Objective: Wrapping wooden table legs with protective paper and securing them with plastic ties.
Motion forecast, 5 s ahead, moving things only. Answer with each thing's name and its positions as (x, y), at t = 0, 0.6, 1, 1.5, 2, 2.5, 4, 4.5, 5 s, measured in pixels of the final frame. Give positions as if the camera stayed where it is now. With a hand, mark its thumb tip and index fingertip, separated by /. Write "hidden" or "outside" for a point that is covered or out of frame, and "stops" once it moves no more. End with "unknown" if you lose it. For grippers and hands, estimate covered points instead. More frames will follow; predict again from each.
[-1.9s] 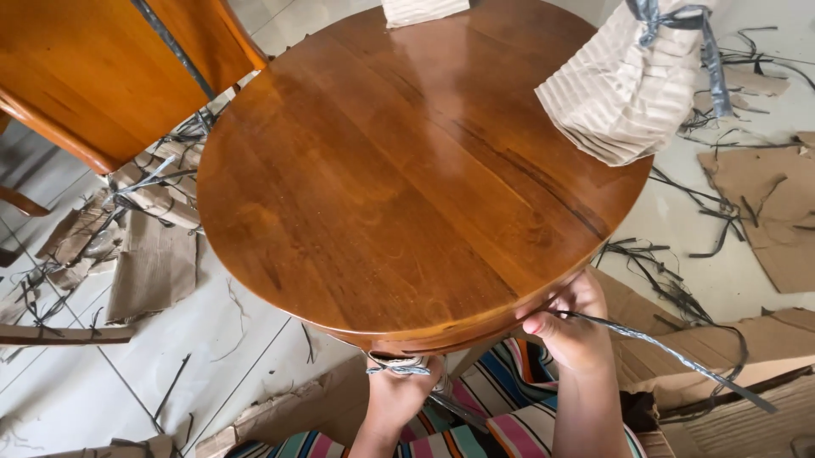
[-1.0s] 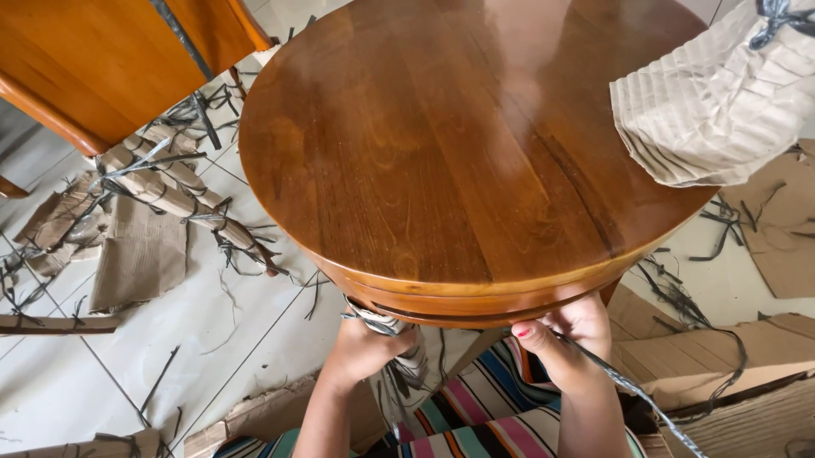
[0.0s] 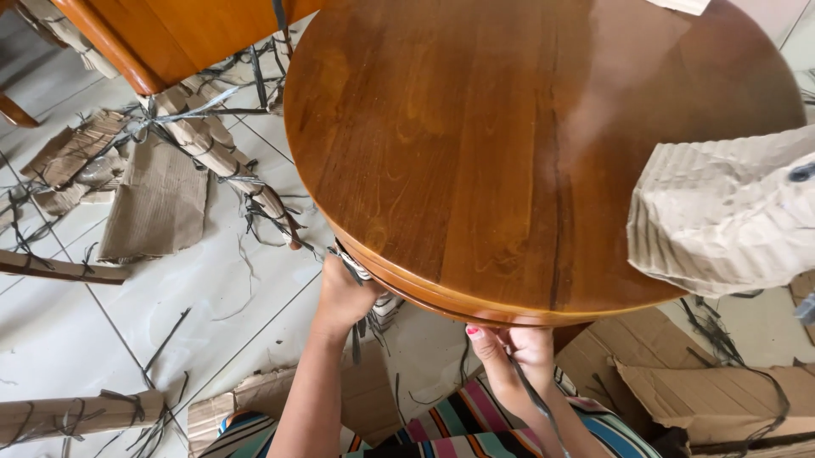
round-topped wooden chair or table: (535, 159) (445, 138) (431, 134) (450, 131) (452, 129) (454, 132) (545, 145) (527, 141) (503, 145)
grey plastic tie: (535, 397) (632, 310) (609, 302) (596, 330) (554, 330) (569, 302) (725, 368) (716, 358) (594, 304)
left hand: (389, 280)/(384, 257) (488, 382)/(429, 312) (467, 352)/(428, 291) (437, 323)/(399, 268) (422, 310)/(372, 245) (430, 299)/(362, 232) (491, 332)/(485, 326) (493, 331)/(486, 327) (498, 372)/(466, 317)
right hand: (474, 334)/(471, 312) (606, 298)/(593, 297) (565, 300)/(553, 272) (550, 321)/(546, 323) (516, 320)/(515, 317) (512, 315)/(515, 300) (618, 301)/(622, 275) (612, 296)/(617, 280) (586, 313)/(586, 295)

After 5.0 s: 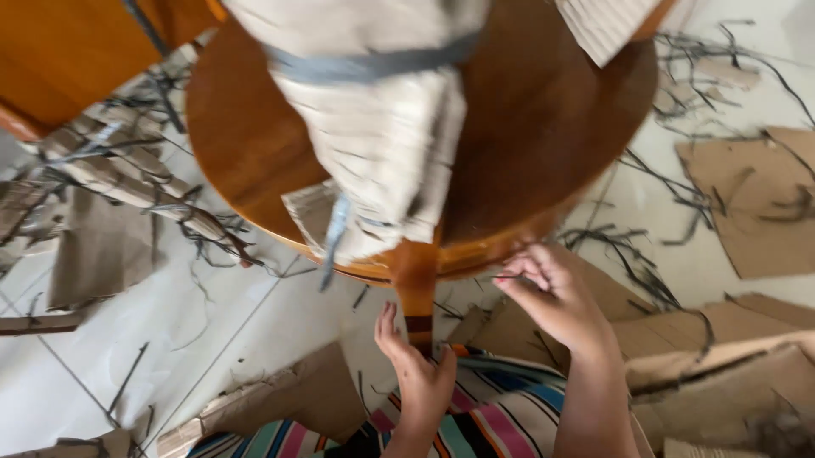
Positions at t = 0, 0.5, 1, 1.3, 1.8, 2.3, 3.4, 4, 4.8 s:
grey plastic tie: (509, 276) (596, 394) (634, 423) (617, 408) outside outside (429, 299) (495, 291) (490, 282)
corrugated paper strip: hidden (761, 391) (761, 391) (763, 409) outside (517, 455) (404, 328) (398, 319) (402, 326)
left hand: (443, 356)/(402, 309) outside/(566, 448) outside outside outside outside/(428, 457) (376, 354)/(364, 328) (414, 335)/(412, 317) (415, 322)/(388, 302)
right hand: (503, 286)/(502, 268) (608, 422)/(615, 410) (651, 453)/(665, 416) (646, 434)/(634, 413) outside/(690, 440) outside (442, 313)/(449, 287) (527, 316)/(513, 304) (511, 283)/(509, 272)

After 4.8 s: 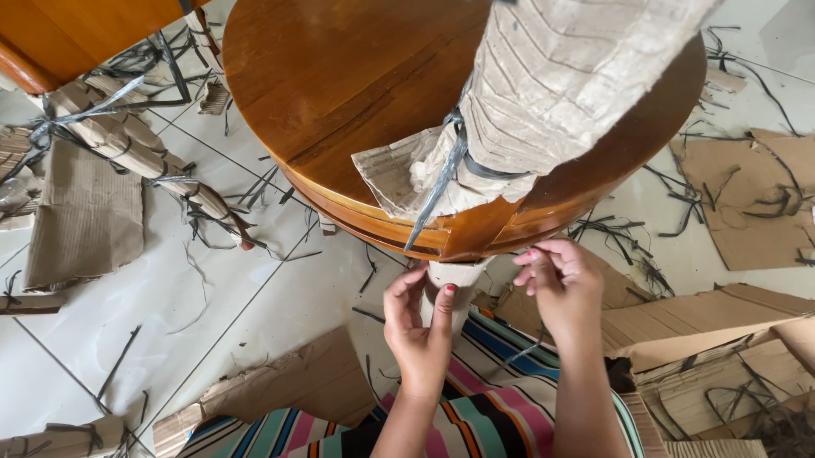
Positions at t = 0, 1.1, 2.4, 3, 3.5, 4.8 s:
grey plastic tie: (516, 257) (467, 273) (444, 273) (457, 296) (473, 300) (436, 299)
corrugated paper strip: (455, 290) (447, 292) (463, 307) stops
left hand: (452, 291)/(425, 272) (447, 289)/(414, 260) (475, 324)/(474, 323) (449, 297)/(433, 277) (450, 283)/(436, 275) (462, 289)/(454, 283)
right hand: (536, 258)/(535, 247) (489, 254)/(491, 248) (445, 298)/(442, 285) (455, 311)/(449, 297) (524, 321)/(505, 300) (468, 296)/(470, 286)

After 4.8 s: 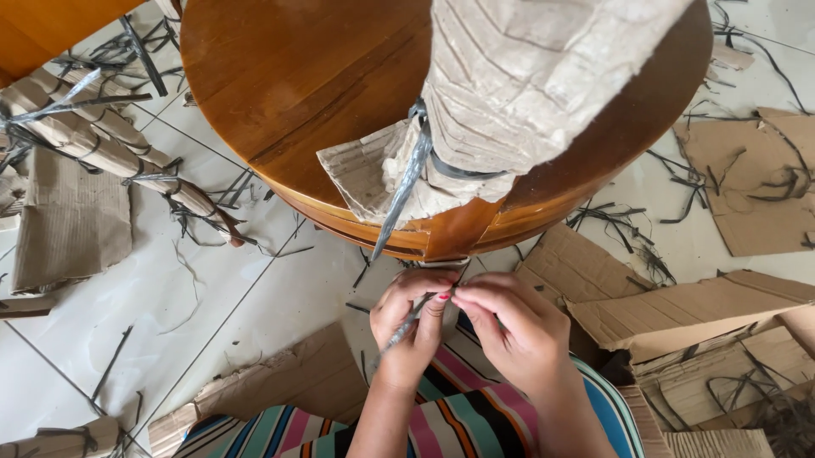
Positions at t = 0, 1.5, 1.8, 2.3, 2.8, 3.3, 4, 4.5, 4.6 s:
grey plastic tie: (427, 303) (438, 266) (429, 274) (441, 279) (430, 314) (425, 298) (449, 310) (462, 285) (468, 291)
left hand: (455, 291)/(446, 285) (433, 267)/(439, 275) (421, 289)/(411, 288) (453, 292)/(446, 291) (405, 364)/(415, 377) (331, 332)/(336, 333) (450, 307)/(459, 295) (449, 289)/(438, 279) (446, 290)/(442, 278)
right hand: (461, 299)/(462, 289) (461, 275)/(444, 280) (441, 285)/(446, 287) (456, 282)/(455, 295) (456, 287)/(450, 287) (470, 271)/(485, 275) (476, 256)/(488, 258) (472, 289)/(489, 289) (480, 297)/(490, 296)

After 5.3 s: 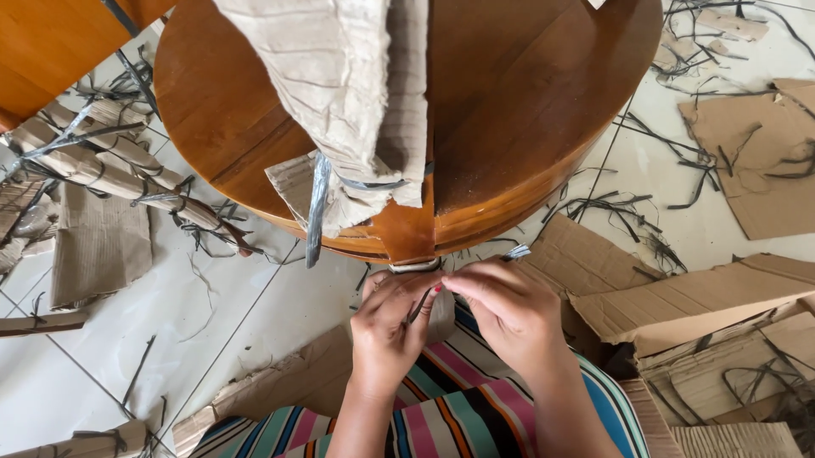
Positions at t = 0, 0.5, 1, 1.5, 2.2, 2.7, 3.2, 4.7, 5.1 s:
grey plastic tie: (439, 277) (434, 267) (436, 269) (445, 275) (412, 256) stops
grey plastic tie: (363, 311) (363, 311) (363, 311) (363, 311) (363, 311) (363, 311) (348, 347) (536, 259) (461, 230)
left hand: (437, 294)/(439, 274) (434, 307)/(423, 268) (440, 307)/(392, 271) (436, 287)/(401, 271) (328, 404)/(339, 377) (387, 443)/(396, 432) (355, 355)/(360, 363) (374, 349)/(380, 341) (371, 331)/(380, 322)
right hand: (459, 290)/(448, 278) (457, 286)/(450, 272) (451, 276)/(448, 271) (454, 284)/(452, 275) (461, 327)/(468, 320) (396, 351)/(396, 320) (361, 365)/(373, 375) (579, 285)/(577, 278) (491, 241)/(484, 232)

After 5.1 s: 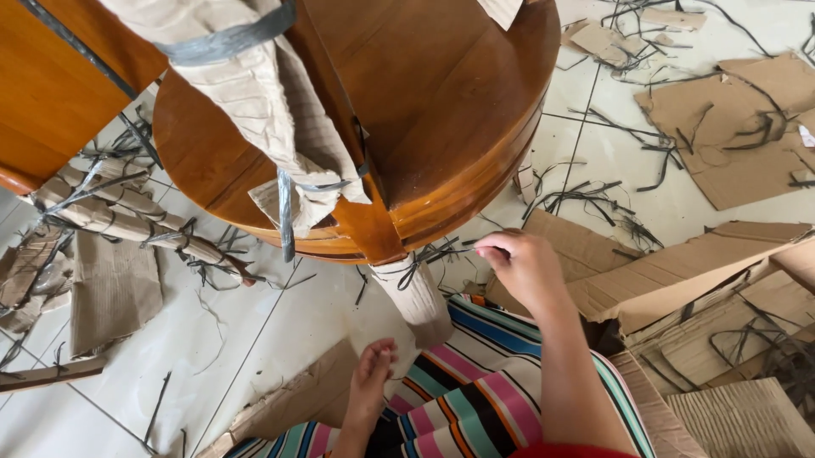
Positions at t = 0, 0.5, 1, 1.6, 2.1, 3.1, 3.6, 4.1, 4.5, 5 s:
grey plastic tie: (452, 248) (433, 261) (371, 296) (411, 301) (411, 307) (417, 311) (412, 294) (423, 298) (423, 287) (437, 290)
left hand: (385, 353)/(393, 344) (384, 282)/(390, 262) (390, 305)/(397, 309) (416, 324)/(421, 308) (398, 314)/(408, 298) (400, 319)/(414, 313) (377, 333)/(390, 339) (404, 345)/(414, 355) (404, 304)/(422, 296) (425, 297)/(435, 293)
right hand: (482, 255)/(474, 247) (447, 251)/(439, 259) (441, 290)/(446, 289) (419, 327)/(412, 320) (429, 316)/(417, 314) (431, 325)/(422, 316) (452, 271)/(454, 270) (446, 263)/(444, 257) (446, 260)/(449, 260) (456, 296)/(459, 292)

